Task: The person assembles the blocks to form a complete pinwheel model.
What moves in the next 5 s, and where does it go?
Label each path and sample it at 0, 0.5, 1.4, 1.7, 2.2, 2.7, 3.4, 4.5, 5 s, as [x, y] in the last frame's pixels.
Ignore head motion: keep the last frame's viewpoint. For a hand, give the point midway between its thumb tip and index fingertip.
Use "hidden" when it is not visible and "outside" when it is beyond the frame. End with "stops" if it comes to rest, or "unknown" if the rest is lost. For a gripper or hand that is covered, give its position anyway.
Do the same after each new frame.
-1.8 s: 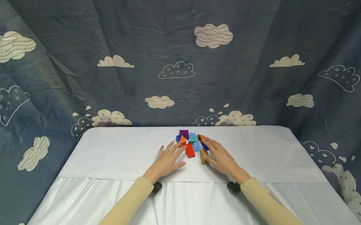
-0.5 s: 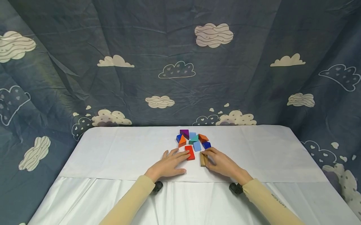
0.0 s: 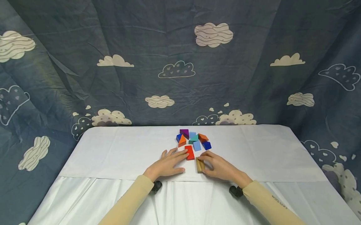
natural wood rectangular block: [200, 165] [197, 172] [197, 178] [198, 180] [198, 181] [197, 184] [197, 187] stops
red rectangular block: [190, 153] [191, 155] [193, 162] [195, 164] [195, 164] [195, 167] [195, 169] stops
left hand: [192, 161] [192, 163] [195, 172] [196, 174] [198, 184] [197, 187] [197, 190] [198, 179] [198, 179]
right hand: [205, 164] [201, 170] [203, 171] [203, 173] [204, 171] [205, 173] [205, 176] [211, 149] [206, 145]

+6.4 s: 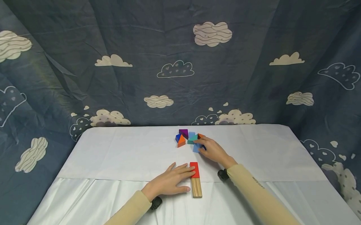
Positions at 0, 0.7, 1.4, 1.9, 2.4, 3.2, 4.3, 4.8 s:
light blue triangular block: [196, 148] [196, 150] [198, 149] [197, 153] [194, 157] stops
right hand: [201, 146] [198, 149] [199, 151] [200, 151] [196, 153] [194, 155] [198, 150] [206, 141]

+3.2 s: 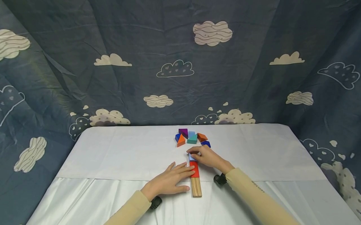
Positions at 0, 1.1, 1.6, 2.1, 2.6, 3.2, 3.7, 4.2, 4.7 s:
right hand: [193, 154] [198, 150] [206, 141] [209, 135] [206, 135] [205, 136] [206, 135] [207, 134] [205, 138]

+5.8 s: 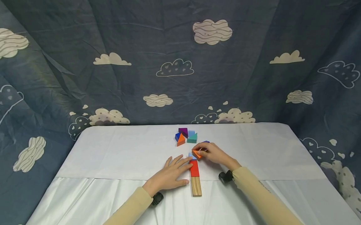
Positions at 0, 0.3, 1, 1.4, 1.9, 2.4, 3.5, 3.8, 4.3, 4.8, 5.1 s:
right hand: [199, 151] [197, 152] [197, 153] [197, 153] [197, 153] [199, 150] [211, 142] stops

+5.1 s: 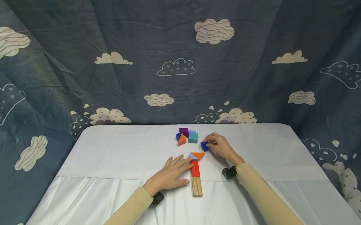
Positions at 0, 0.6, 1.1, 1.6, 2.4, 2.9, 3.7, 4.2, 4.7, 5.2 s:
dark blue triangular block: [205, 147] [202, 147] [198, 148] [197, 148] [195, 150] stops
right hand: [210, 143] [206, 144] [203, 145] [202, 146] [200, 148] [199, 148] [198, 150] [198, 149] [203, 138] [202, 136]

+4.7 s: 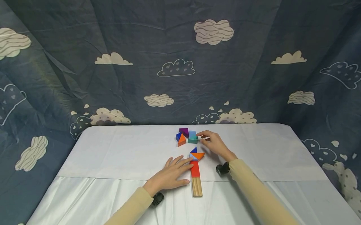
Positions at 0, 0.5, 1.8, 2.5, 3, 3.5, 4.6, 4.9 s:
teal triangular block: [193, 139] [194, 139] [192, 145] stops
right hand: [203, 138] [202, 136] [198, 142] [197, 144] [195, 145] [196, 144] [202, 145] [201, 149]

